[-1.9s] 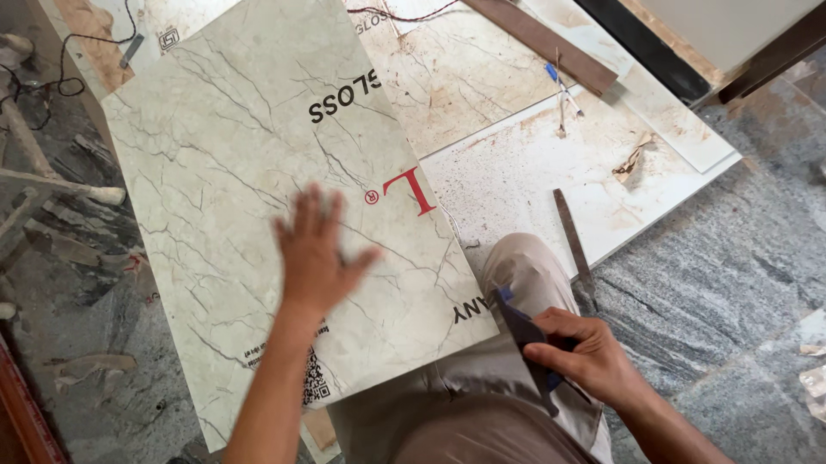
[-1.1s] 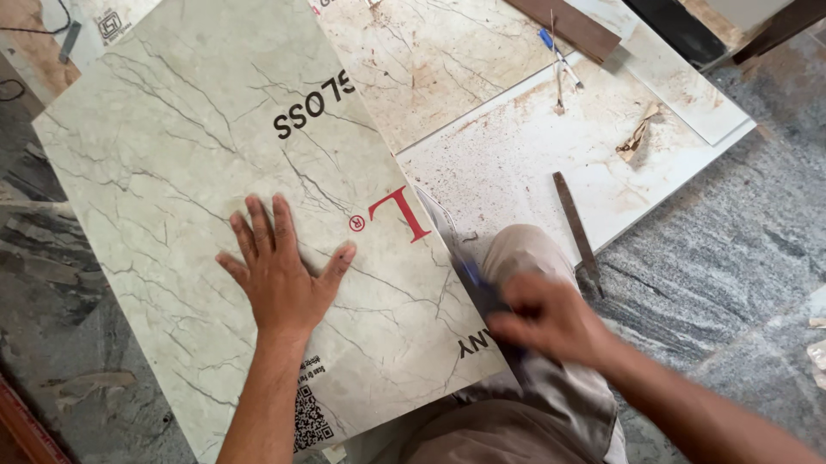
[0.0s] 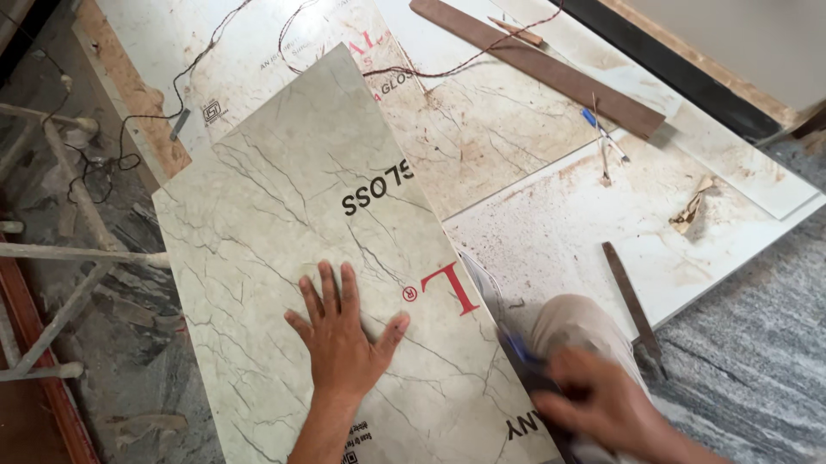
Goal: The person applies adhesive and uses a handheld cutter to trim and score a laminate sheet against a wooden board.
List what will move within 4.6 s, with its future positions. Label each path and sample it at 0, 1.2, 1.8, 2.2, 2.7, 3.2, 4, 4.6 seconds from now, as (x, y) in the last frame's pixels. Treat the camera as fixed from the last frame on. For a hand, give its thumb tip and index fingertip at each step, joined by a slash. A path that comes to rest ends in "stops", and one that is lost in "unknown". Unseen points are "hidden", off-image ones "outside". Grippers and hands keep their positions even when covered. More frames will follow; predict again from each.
marble-patterned laminated board: (325, 277) (343, 290) (344, 279) (347, 282) (328, 274) (326, 287) (325, 284) (331, 280)
small black and blue hand plane: (536, 384) (502, 269) (614, 410) (581, 423) (570, 456) (468, 292) (438, 219) (393, 115)
left hand: (408, 319)/(342, 267) (453, 368)/(421, 304) outside/(560, 449) (562, 461)/(517, 393) (366, 186)/(321, 173) (367, 194)/(322, 179) (375, 203)/(329, 188) (385, 204)/(333, 186)
right hand: (543, 404)/(554, 385) (503, 265)/(503, 257) (616, 414)/(611, 409) (585, 435)/(577, 424) outside/(561, 451) (468, 301)/(483, 299) (437, 220)/(456, 223) (382, 113)/(393, 118)

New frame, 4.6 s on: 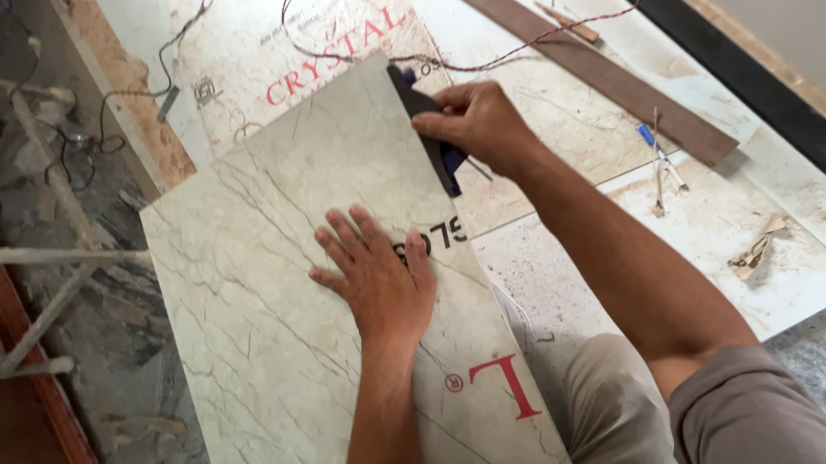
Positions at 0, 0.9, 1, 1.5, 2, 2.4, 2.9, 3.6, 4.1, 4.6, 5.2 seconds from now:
marble-patterned laminated board: (351, 339) (341, 337) (330, 342) (320, 330) (319, 314) (292, 310) (286, 310) (282, 308) (277, 306) (282, 308) (290, 299)
small black and blue hand plane: (430, 129) (470, 178) (502, 206) (511, 262) (430, 110) outside outside (398, 30) (385, 40) (398, 43) (455, 161)
left hand: (415, 238)/(352, 212) (422, 241)/(371, 206) (457, 251)/(409, 194) (548, 297)/(526, 253) (386, 178)/(342, 155) (385, 170)/(343, 145) (386, 167)/(344, 140) (387, 167)/(349, 138) (385, 164)/(349, 134) (386, 163)/(350, 133) (379, 153)/(344, 124)
right hand: (418, 129)/(428, 130) (462, 168)/(461, 171) (506, 198)/(498, 191) (521, 349)/(534, 233) (421, 111)/(436, 125) outside/(362, 2) outside (379, 13)/(390, 46) (371, 23)/(374, 38) (380, 27)/(394, 61) (447, 156)/(454, 146)

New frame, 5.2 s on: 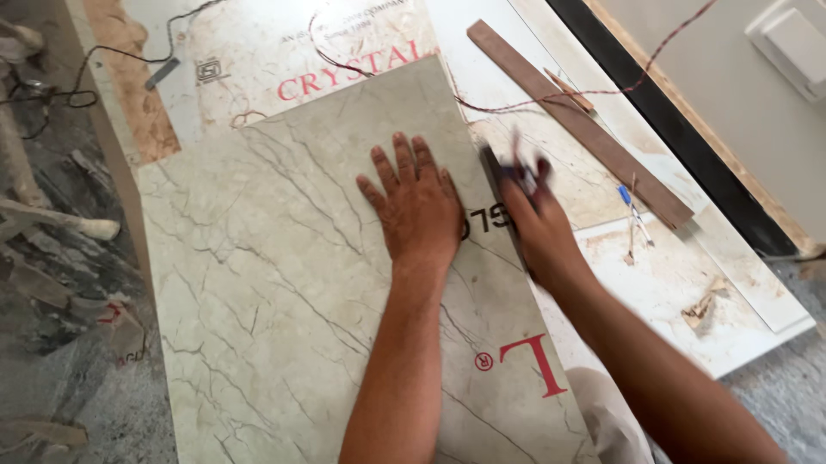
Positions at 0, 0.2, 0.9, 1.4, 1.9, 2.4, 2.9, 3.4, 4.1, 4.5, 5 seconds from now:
marble-patterned laminated board: (351, 286) (357, 290) (362, 287) (374, 286) (388, 299) (400, 377) (388, 372) (351, 286) (337, 360) (353, 414) (379, 380)
small black and blue hand plane: (508, 193) (483, 121) (532, 238) (580, 365) outside (649, 431) (649, 445) (648, 446) outside outside (682, 452)
left hand: (445, 170)/(415, 137) (450, 175)/(419, 140) (456, 177)/(427, 143) (459, 174)/(431, 140) (529, 221)/(519, 190) outside outside outside outside outside/(671, 443) outside
right hand: (510, 187)/(504, 182) (483, 111)/(476, 127) (533, 246)/(533, 242) (590, 391)/(586, 376) outside (643, 442)/(644, 425) (647, 459)/(650, 444) (647, 453)/(645, 454) outside/(687, 455) outside (703, 449)/(674, 443)

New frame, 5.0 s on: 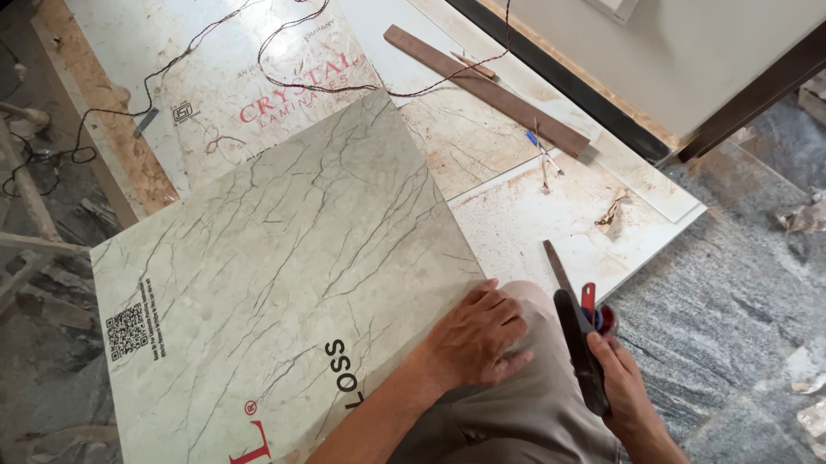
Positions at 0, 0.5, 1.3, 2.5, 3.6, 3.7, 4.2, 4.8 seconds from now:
marble-patterned laminated board: (290, 296) (293, 294) (321, 269) (318, 255) (313, 231) (315, 234) (329, 252) (309, 300)
small black and blue hand plane: (585, 345) (582, 353) (609, 378) (444, 213) (415, 148) (401, 121) (543, 310) (577, 326)
left hand: (530, 361)/(516, 336) (509, 340)/(479, 282) (631, 424)/(655, 416) (393, 211)/(363, 180) (399, 211)/(368, 179) (400, 213)/(369, 182) (450, 201)/(429, 200) (558, 349)/(513, 333)
right hand: (596, 336)/(581, 342) (591, 355)/(582, 345) (651, 416)/(614, 401) (447, 215)/(453, 224) (411, 143)/(415, 149) (392, 113)/(398, 123) (541, 298)/(546, 313) (585, 319)/(578, 319)

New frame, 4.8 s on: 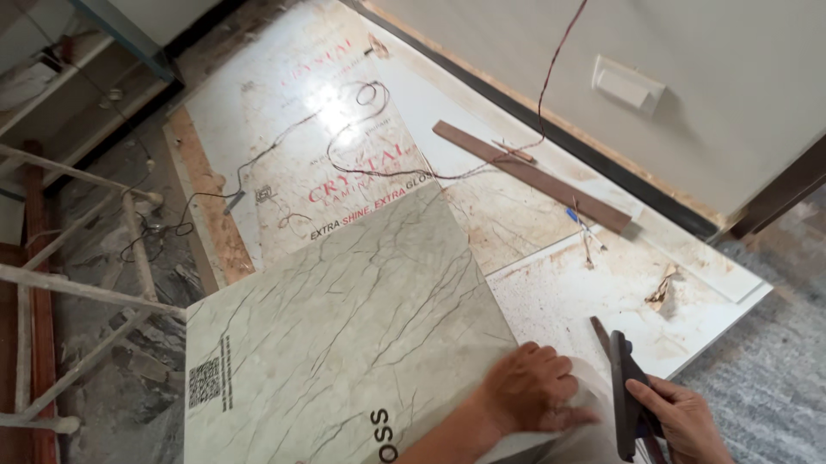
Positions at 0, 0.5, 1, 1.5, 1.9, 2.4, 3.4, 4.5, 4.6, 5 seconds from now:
marble-patterned laminated board: (355, 354) (356, 383) (361, 364) (364, 377) (348, 362) (339, 356) (334, 356) (357, 340) (358, 341) (372, 339)
small black and blue hand plane: (627, 393) (638, 415) (640, 436) outside outside outside outside (608, 460) (594, 453) (549, 452)
left hand: (598, 421)/(551, 399) outside outside outside outside outside/(474, 461) outside outside/(536, 463) outside/(530, 448) (486, 390)/(466, 334)
right hand: (636, 386)/(628, 385) (645, 405)/(633, 405) (647, 426)/(634, 420) outside outside outside outside (607, 461)/(603, 457) (593, 455)/(589, 453) (550, 453)/(538, 443)

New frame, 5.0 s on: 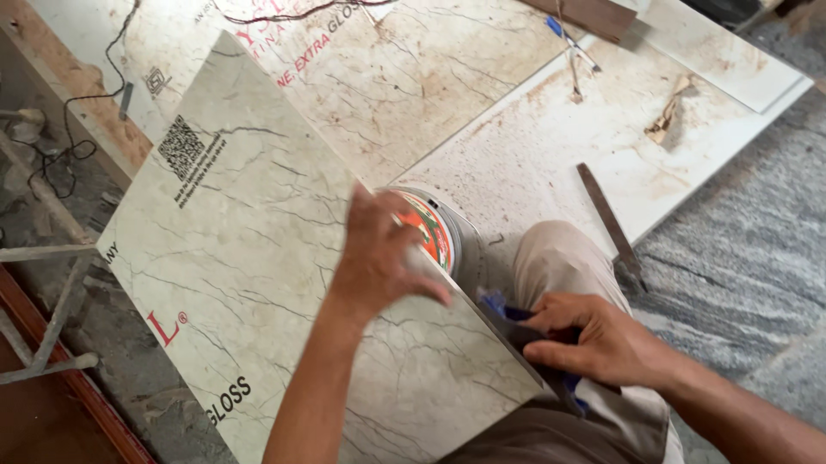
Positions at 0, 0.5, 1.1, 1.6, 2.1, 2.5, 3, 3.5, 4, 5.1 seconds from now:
marble-patterned laminated board: (287, 281) (273, 258) (270, 264) (279, 260) (273, 251) (271, 245) (269, 281) (260, 310) (261, 337) (274, 276)
small black and blue hand plane: (532, 351) (476, 296) (552, 357) (337, 140) (454, 233) (324, 102) (613, 261) (597, 303) (471, 313) (436, 274)
left hand: (449, 299)/(414, 235) (277, 139)/(227, 131) (273, 140)/(224, 133) (282, 145)/(230, 137) (281, 138)/(228, 130) (293, 139)/(239, 130) (447, 205)/(415, 219) (480, 305)/(448, 306) (458, 387)/(433, 396) (359, 42)/(355, 83)
right hand: (533, 354)/(519, 340) (474, 303)/(479, 293) (561, 363)/(553, 361) (325, 135)/(341, 139) (444, 241)/(464, 242) (306, 94)/(321, 93) (621, 254)/(617, 248) (595, 295)/(596, 295) (473, 307)/(464, 296) (437, 275)/(451, 272)

